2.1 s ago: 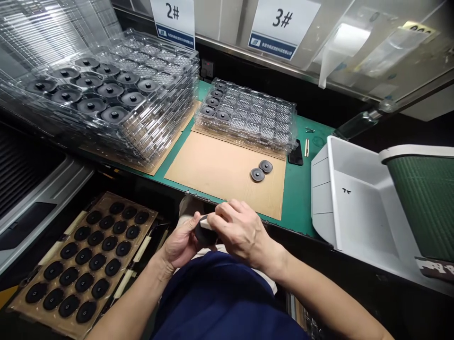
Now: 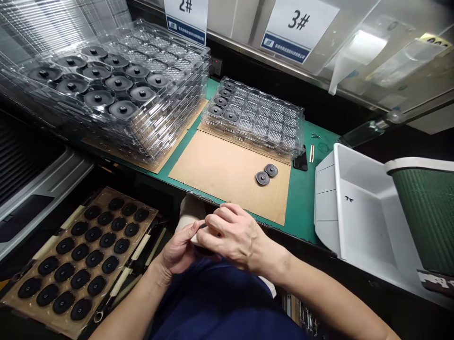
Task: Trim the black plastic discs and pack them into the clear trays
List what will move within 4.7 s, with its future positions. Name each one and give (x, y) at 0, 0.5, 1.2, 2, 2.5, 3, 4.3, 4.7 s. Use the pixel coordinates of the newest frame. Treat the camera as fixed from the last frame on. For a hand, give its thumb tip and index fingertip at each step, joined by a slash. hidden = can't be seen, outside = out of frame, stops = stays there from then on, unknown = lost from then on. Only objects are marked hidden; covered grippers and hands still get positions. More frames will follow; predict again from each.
black plastic disc: (201, 244) (202, 217) (208, 226) (210, 214) (146, 47) (173, 68) stops
black plastic disc: (262, 178) (262, 178) (262, 178) (262, 178) (262, 178) (262, 178) (242, 211) (241, 227)
cream-colored trimming tool: (198, 237) (207, 228) (229, 196) (241, 210) hidden hidden (251, 227) (255, 240)
left hand: (200, 222)/(211, 222) (202, 234)/(189, 200) (199, 232)/(199, 199) (209, 207)/(209, 201) (139, 46)/(136, 42) (164, 50)/(158, 52) (242, 217)/(240, 196) (241, 235)/(236, 209)
right hand: (209, 237)/(205, 234) (209, 232)/(213, 241) (231, 204)/(226, 201) (245, 207)/(239, 205) unknown

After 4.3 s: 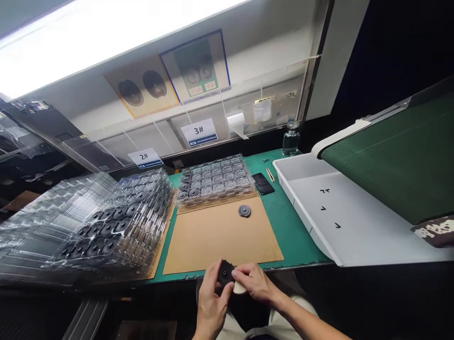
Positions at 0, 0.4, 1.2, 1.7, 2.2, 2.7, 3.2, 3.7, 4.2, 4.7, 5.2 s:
black plastic disc: (226, 274) (219, 295) (208, 303) (211, 310) (211, 310) (205, 303) (209, 331) (209, 330) (207, 332) (186, 301) outside
cream-colored trimming tool: (240, 287) (239, 303) (221, 300) (222, 301) (221, 296) (220, 304) (202, 312) (201, 316) (200, 317) (198, 303) (184, 331)
left hand: (229, 280)/(223, 257) (217, 305)/(216, 276) (200, 301)/(206, 282) (201, 297)/(210, 287) (199, 296)/(212, 288) (195, 293)/(210, 284) (202, 295)/(219, 308) (202, 294)/(217, 305) (200, 297)/(215, 307) (181, 314)/(180, 287) (188, 307)/(202, 309)
right hand: (231, 269)/(243, 283) (224, 285)/(235, 300) (225, 299)/(228, 311) (226, 300)/(231, 312) (225, 301)/(232, 312) (223, 300)/(229, 312) (208, 313)/(209, 309) (209, 312)/(208, 311) (206, 312)/(205, 313) (202, 305)/(211, 315) (192, 320)/(190, 319)

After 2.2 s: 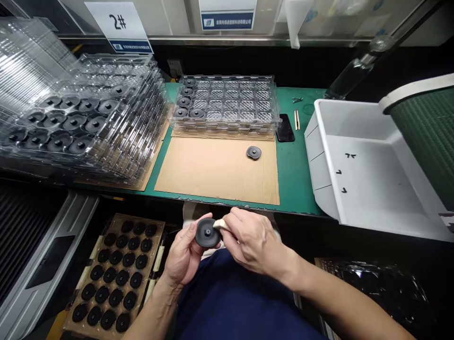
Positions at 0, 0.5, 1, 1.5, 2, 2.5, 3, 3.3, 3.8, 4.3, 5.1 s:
black plastic disc: (208, 232) (202, 226) (205, 248) (205, 247) (203, 248) (187, 222) (195, 254) (190, 222) (179, 227) (187, 252) (194, 199)
cream-colored trimming tool: (221, 225) (220, 231) (201, 235) (198, 237) (196, 238) (197, 227) (179, 247) (192, 233) (191, 220) (176, 239) (222, 201)
left hand: (197, 220)/(209, 215) (192, 217)/(207, 211) (199, 220)/(215, 231) (199, 218)/(213, 229) (198, 221)/(211, 230) (177, 234)/(175, 209) (183, 226)/(198, 230) (186, 238)/(179, 209) (171, 241)/(167, 212) (174, 236)/(192, 228) (191, 193)/(191, 189)
right hand: (226, 230)/(230, 239) (224, 229)/(227, 238) (209, 238)/(208, 233) (208, 237)/(206, 234) (204, 235)/(202, 235) (202, 230)/(211, 240) (189, 241)/(186, 238) (196, 235)/(207, 244) (196, 224)/(205, 233) (185, 233)/(189, 234) (224, 192)/(220, 197)

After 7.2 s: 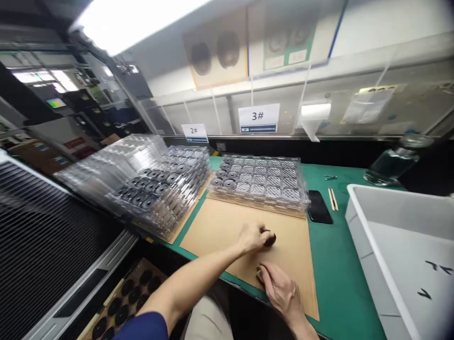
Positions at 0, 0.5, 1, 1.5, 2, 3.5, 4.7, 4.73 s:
black plastic disc: (269, 238) (245, 269) (206, 321) (186, 311) (193, 317) outside (200, 330) (200, 332)
cream-colored trimming tool: (260, 275) (242, 307) outside (196, 308) (202, 324) (200, 323) (205, 319) (204, 319)
left hand: (272, 235)/(265, 236) (230, 307)/(225, 314) outside/(209, 302) (174, 321)/(187, 286) (180, 314)/(196, 287) (199, 308)/(209, 317) (197, 298)/(212, 318) (198, 298)/(211, 320)

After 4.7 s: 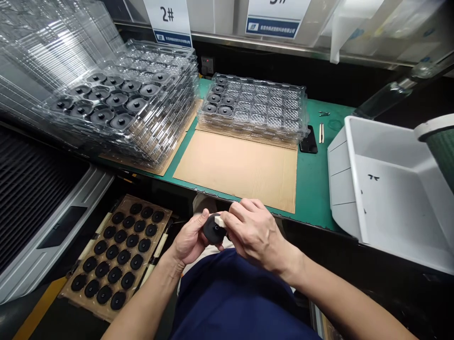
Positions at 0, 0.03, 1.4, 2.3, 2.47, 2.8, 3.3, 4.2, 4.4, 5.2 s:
black plastic disc: (214, 230) (214, 231) (209, 236) (199, 216) (201, 217) (204, 220) (206, 224) (211, 221) (212, 225) (206, 229)
cream-colored trimming tool: (220, 221) (219, 221) (204, 228) (216, 210) (212, 226) (218, 220) (220, 227) (224, 219) (222, 219) (208, 220)
left hand: (210, 208)/(224, 220) (210, 208)/(222, 222) (202, 214)/(216, 216) (196, 226)/(193, 200) (194, 225)/(195, 200) (195, 223)/(201, 202) (197, 214)/(208, 205) (203, 212)/(212, 203) (203, 215)/(214, 208) (198, 218)/(209, 209)
right hand: (226, 224)/(227, 225) (226, 224)/(227, 226) (214, 228)/(214, 228) (219, 218)/(227, 230) (219, 225)/(226, 235) (222, 225)/(229, 234) (226, 229)/(235, 237) (229, 223)/(235, 232) (228, 224)/(232, 233) (217, 227)/(219, 229)

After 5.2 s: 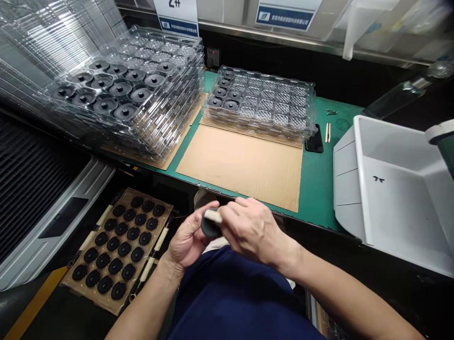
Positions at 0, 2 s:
black plastic disc: (211, 225) (334, 265)
left hand: (203, 213)/(213, 205) (339, 274)/(339, 256)
right hand: (222, 224)/(224, 226) (344, 263)/(334, 273)

